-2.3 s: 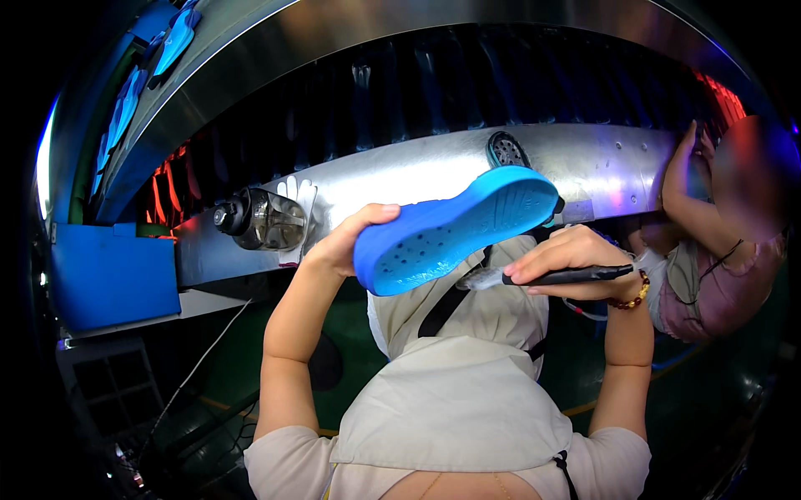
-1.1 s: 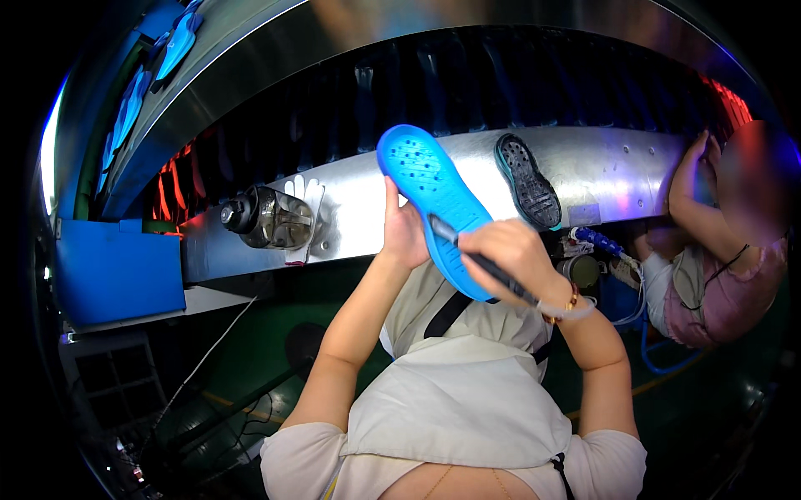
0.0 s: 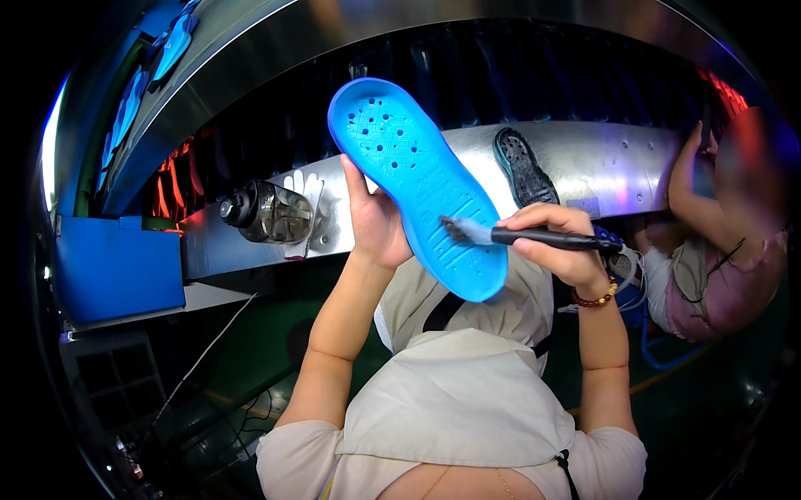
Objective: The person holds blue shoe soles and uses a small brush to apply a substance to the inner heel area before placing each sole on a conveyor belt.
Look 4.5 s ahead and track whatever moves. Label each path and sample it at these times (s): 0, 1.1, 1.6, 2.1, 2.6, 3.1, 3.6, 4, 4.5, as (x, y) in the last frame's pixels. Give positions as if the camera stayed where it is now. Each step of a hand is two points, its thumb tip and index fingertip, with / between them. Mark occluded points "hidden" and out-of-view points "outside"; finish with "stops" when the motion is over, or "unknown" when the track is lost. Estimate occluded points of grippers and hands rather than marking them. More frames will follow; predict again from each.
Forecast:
blue shoe sole: (419, 190) (439, 141) (447, 133) (460, 128) (480, 141) (498, 221) (483, 221) (484, 199) (477, 181)
black-handled glue brush: (528, 236) (506, 226) (495, 276) (519, 236) (514, 293) (528, 290) (555, 250) (529, 238) (507, 183)
left hand: (337, 159)/(413, 134) (368, 180)/(444, 150) (378, 168)/(431, 148) (376, 151)/(432, 136) (396, 145)/(452, 136) (464, 190)/(483, 205) (451, 197)/(470, 209) (455, 187)/(472, 188) (465, 186)/(475, 181)
right hand: (514, 261)/(503, 243) (511, 235)/(498, 217) (490, 282)/(480, 262) (512, 261)/(501, 241) (496, 303)/(491, 284) (522, 291)/(503, 290) (542, 259)/(530, 248) (514, 245)/(501, 234) (480, 177)/(483, 195)

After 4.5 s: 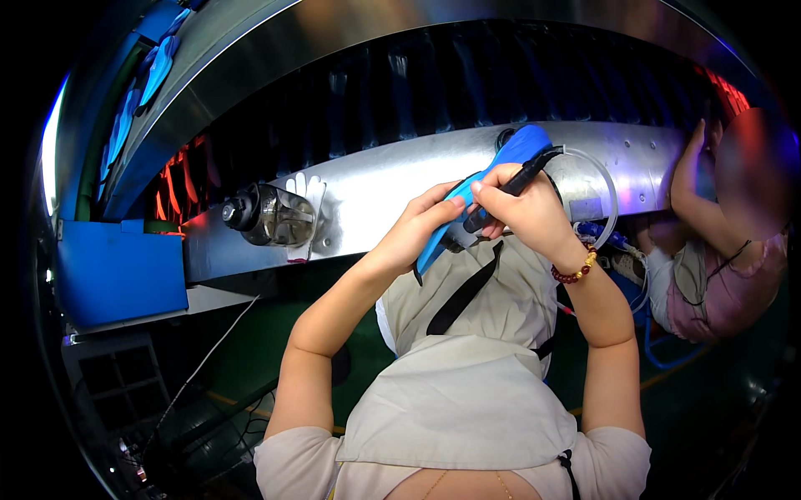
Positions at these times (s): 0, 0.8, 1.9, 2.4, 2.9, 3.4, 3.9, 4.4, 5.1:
blue shoe sole: (473, 190) (457, 197) (424, 183) (427, 186) (429, 185) (431, 185) (431, 185) (260, 78) (183, 31)
black-handled glue brush: (503, 194) (496, 187) (525, 200) (521, 202) (545, 197) (509, 220) (511, 224) (583, 219) (550, 204)
left hand: (460, 197)/(471, 189) (434, 179)/(464, 182) (376, 183)/(423, 179) (376, 187)/(428, 181) unknown
right hand: (475, 188)/(478, 206) (479, 177)/(485, 158) (558, 193)/(531, 188) (555, 193)/(529, 190) (555, 204)/(546, 181) (512, 245)/(505, 229) (514, 246)/(512, 229) (582, 212)/(577, 201) (573, 204)/(550, 198)

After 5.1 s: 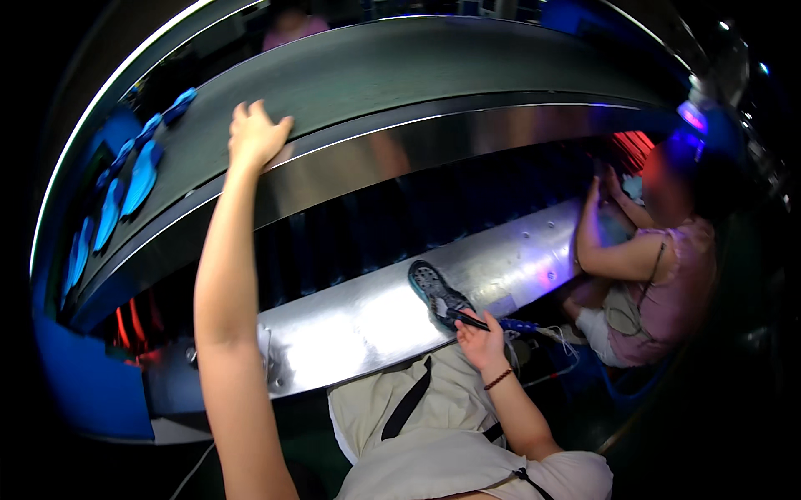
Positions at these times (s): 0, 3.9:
black-handled glue brush: (466, 317) (483, 310)
left hand: (284, 118)/(257, 102) (259, 80)/(249, 96)
right hand: (485, 311)/(465, 311) (476, 324)/(489, 307)

